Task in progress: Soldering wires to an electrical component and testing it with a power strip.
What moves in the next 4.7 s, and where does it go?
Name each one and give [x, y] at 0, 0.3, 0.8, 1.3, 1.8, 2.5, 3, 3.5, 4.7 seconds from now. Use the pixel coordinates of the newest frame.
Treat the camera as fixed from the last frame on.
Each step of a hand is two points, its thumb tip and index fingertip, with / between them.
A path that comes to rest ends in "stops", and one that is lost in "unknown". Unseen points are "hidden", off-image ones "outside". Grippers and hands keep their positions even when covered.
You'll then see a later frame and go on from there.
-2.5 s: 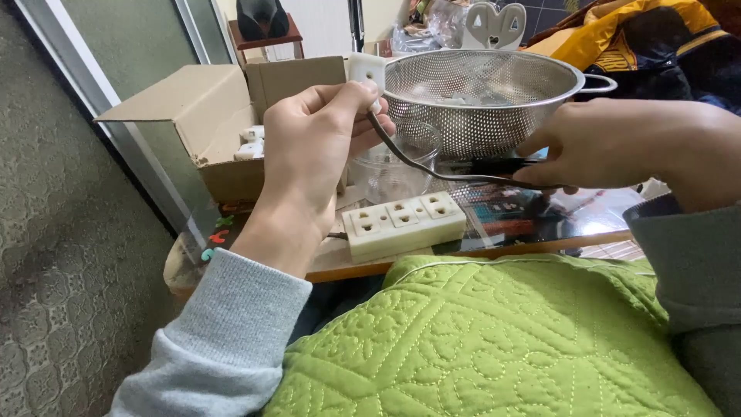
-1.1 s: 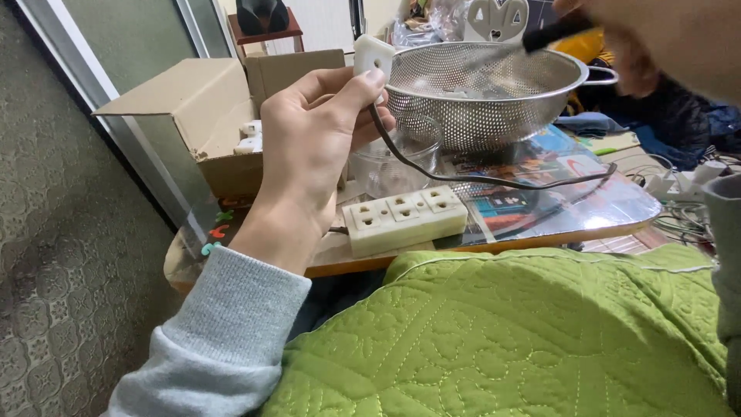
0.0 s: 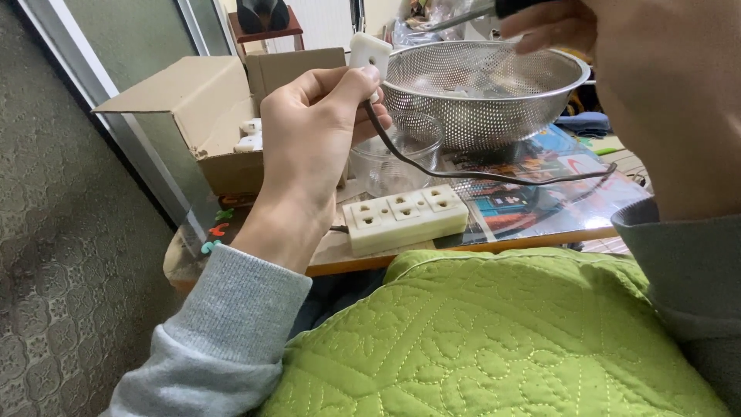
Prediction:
black-handled screwdriver: [505, 7] [466, 2] [546, 22] [450, 4] [492, 3] [456, 38] [462, 41] stops
left hand: [370, 78]/[377, 81] [373, 78]/[378, 80] [373, 79]/[376, 83] [376, 80]/[378, 89] [380, 83]/[377, 86] [381, 84]/[375, 82] [382, 90]/[373, 83] [382, 91]/[372, 86] [378, 80]/[371, 72]
right hand: outside outside outside/[561, 19] outside outside/[527, 5] [463, 25]/[491, 23] outside/[489, 33] [478, 33]/[485, 51] [482, 16]/[488, 31]

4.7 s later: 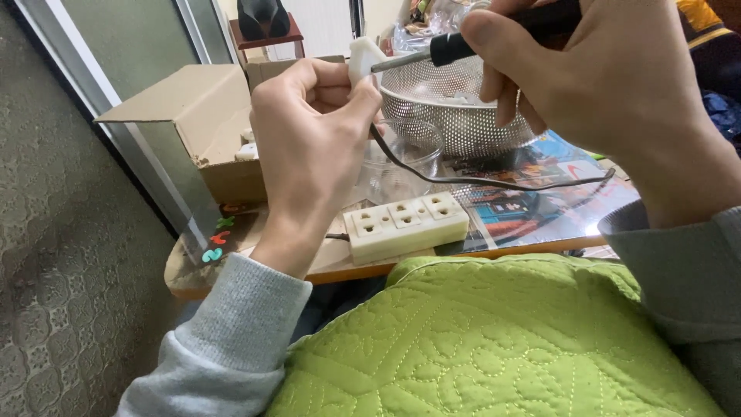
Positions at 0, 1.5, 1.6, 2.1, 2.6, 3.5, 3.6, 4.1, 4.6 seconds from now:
left hand: [374, 87]/[367, 79] [379, 81]/[375, 77] [383, 87]/[380, 80] [379, 80]/[377, 74] [372, 71]/[368, 67] [378, 82]/[377, 75] [380, 81]/[378, 71] [367, 73]/[373, 72] [364, 73]/[372, 74]
right hand: [475, 24]/[481, 38] [471, 45]/[484, 55] [468, 42]/[493, 66] [471, 26]/[488, 36] [469, 30]/[484, 43] [470, 45]/[490, 43] [472, 34]/[492, 55] [466, 54]/[473, 44] [463, 52]/[470, 50]

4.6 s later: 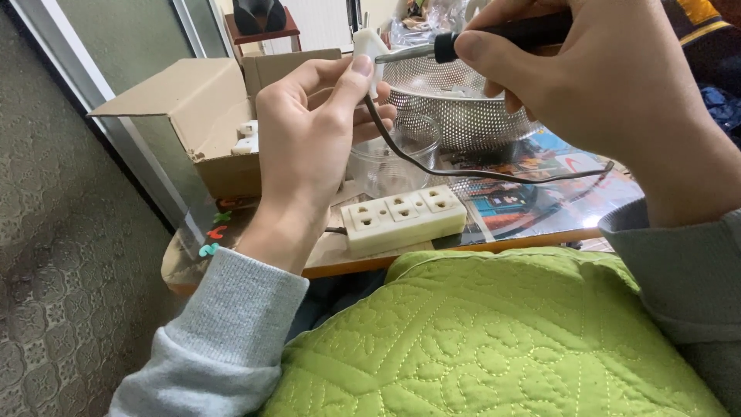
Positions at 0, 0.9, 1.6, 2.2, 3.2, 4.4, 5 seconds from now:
right hand: [469, 44]/[475, 42] [468, 47]/[475, 48] [468, 49]/[476, 47] [466, 50]/[476, 51] stops

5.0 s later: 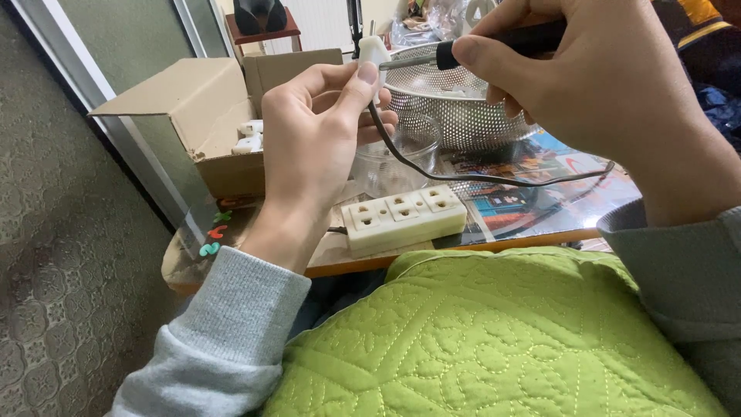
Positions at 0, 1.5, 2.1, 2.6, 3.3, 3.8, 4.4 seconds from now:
white two-pin plug with dark cord: [374, 58] [372, 57] [371, 53] [361, 49] stops
left hand: [371, 75]/[381, 77] [370, 76]/[376, 76] [371, 72]/[374, 74] [367, 69]/[364, 67] [373, 74]/[360, 65] [371, 72]/[365, 62] [370, 74]/[369, 51]
right hand: [466, 50]/[480, 54] [465, 61]/[475, 55] [471, 44]/[486, 62] [473, 44]/[481, 42] [470, 41]/[476, 38] [472, 48]/[481, 29] [469, 41]/[482, 39]

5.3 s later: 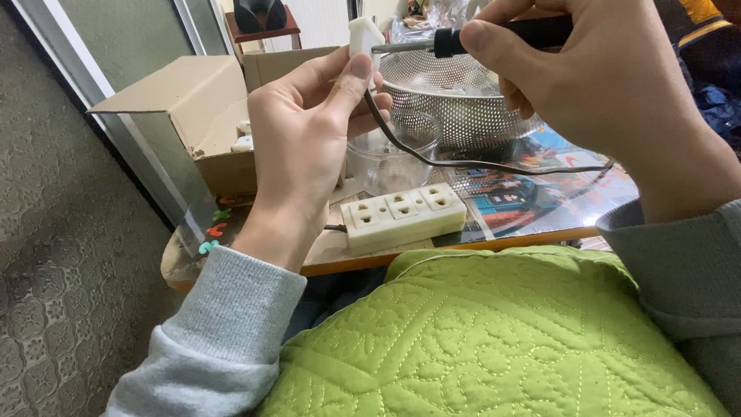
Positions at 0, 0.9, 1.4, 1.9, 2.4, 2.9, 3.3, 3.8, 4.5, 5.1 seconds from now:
white two-pin plug with dark cord: [365, 42] [365, 44] [361, 42] [350, 46] [353, 44] stops
black-handled screwdriver: [456, 42] [456, 44] [486, 7] [536, 40] [505, 145] [486, 172] stops
left hand: [369, 67]/[373, 52] [363, 69]/[366, 58] [362, 67]/[348, 44] [367, 66]/[352, 46] stops
right hand: [473, 37]/[484, 37] [471, 37]/[482, 43] outside/[524, 48] [569, 12]/[568, 55] [526, 145]/[525, 141] [514, 180]/[495, 173] [508, 183]/[494, 179] [508, 182]/[496, 174] [500, 179]/[497, 177] [498, 177]/[495, 176]

